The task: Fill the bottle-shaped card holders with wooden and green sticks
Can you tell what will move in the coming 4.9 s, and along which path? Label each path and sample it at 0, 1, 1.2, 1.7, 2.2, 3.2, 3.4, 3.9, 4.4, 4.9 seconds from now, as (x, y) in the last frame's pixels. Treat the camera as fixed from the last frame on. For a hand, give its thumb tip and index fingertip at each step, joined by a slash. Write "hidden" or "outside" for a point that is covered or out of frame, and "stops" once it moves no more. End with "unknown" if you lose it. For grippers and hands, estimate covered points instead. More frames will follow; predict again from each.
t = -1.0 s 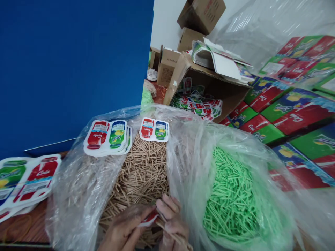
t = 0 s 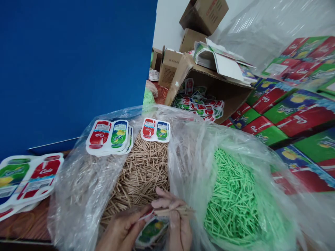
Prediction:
red and green twin-bottle card holder: (152, 229) (157, 218) (164, 218) (167, 216) (167, 215) (164, 214) (162, 228) (162, 230) (160, 231) (158, 223)
bunch of wooden sticks: (173, 211) (181, 200) (183, 199) (185, 196) (179, 188) (178, 194) (182, 215) (180, 205) (174, 192) (181, 226)
left hand: (148, 218)/(159, 208) (152, 214)/(146, 221) (161, 215)/(154, 218) (164, 211)/(157, 216) (165, 206)/(159, 214) (162, 211)/(158, 220) (161, 213)/(155, 224) (161, 214)/(155, 225) (160, 217)/(155, 225) (161, 220)/(170, 215)

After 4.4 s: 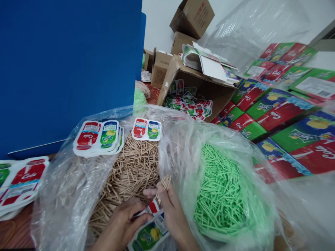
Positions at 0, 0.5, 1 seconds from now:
red and green twin-bottle card holder: (149, 227) (147, 219) (149, 220)
bunch of wooden sticks: (163, 188) (167, 218) hidden
left hand: (150, 213)/(145, 222) (150, 215)/(159, 210) (145, 209)/(155, 206)
right hand: (159, 183)/(153, 186) (157, 220)/(151, 211) (161, 219)/(159, 191)

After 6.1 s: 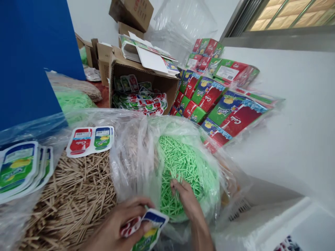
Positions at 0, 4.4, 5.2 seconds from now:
bunch of green sticks: hidden (146, 233) (121, 243)
right hand: (173, 177)/(171, 186) (146, 235)/(134, 227) (119, 246)/(111, 240)

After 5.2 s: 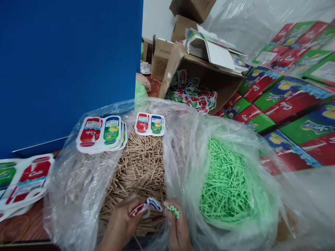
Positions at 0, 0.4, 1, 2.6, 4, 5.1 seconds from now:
red and green twin-bottle card holder: (146, 207) (152, 207) (151, 206) (88, 135) (101, 132) (101, 132)
bunch of green sticks: (173, 211) (179, 199) (168, 194) hidden hidden hidden
red and green twin-bottle card holder: (150, 124) (150, 124) (150, 124) (150, 124) (149, 122) (97, 199)
left hand: (148, 205)/(149, 210) (149, 206)/(150, 214) (153, 207)/(153, 212) (76, 125)/(80, 131) (141, 111)/(138, 110) (91, 200)/(91, 204)
right hand: (173, 212)/(165, 204) (182, 191)/(177, 190) (170, 187)/(161, 188) (106, 133)/(104, 134) (172, 201)/(165, 199) (158, 214)/(149, 201)

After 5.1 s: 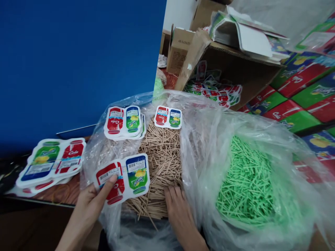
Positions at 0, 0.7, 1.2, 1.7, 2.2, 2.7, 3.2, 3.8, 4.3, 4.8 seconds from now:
red and green twin-bottle card holder: (123, 178) (121, 184) (176, 215) (166, 199) (154, 186) (144, 176) (148, 177) (145, 174) (150, 178) (156, 198)
bunch of wooden sticks: hidden hidden hidden (174, 173) (173, 178) (178, 191) (181, 195) (182, 196) (183, 196) (194, 179)
left hand: (119, 178)/(118, 182) (115, 181)/(114, 178) (158, 199)/(168, 206) (161, 188)/(170, 189) unknown
right hand: (173, 201)/(164, 188) (172, 191)/(166, 190) (165, 186)/(159, 179) (171, 171)/(166, 172) (171, 181)/(162, 180) (180, 193)/(171, 187) (181, 197)/(173, 190) (180, 198)/(173, 190) (181, 198)/(173, 193) (192, 180)/(183, 179)

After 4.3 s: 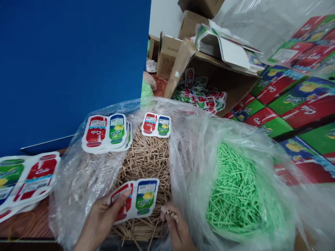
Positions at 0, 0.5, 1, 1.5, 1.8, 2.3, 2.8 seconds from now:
red and green twin-bottle card holder: (133, 199) (140, 222) (138, 234) (140, 236) (136, 237) (144, 232) (141, 233)
bunch of wooden sticks: (171, 215) (182, 195) (170, 194) (153, 195) (152, 200) (157, 217) hidden
left hand: (135, 192)/(131, 197) (142, 208)/(138, 213) (139, 219)/(135, 226) (142, 224)/(143, 222) (144, 224)/(139, 227) (142, 220)/(143, 234) (140, 215)/(153, 219)
right hand: (169, 217)/(161, 212) (180, 197)/(171, 196) (167, 196)/(159, 190) (152, 193)/(145, 201) (147, 203)/(135, 201) (159, 219)/(167, 184) (155, 231)/(141, 219)

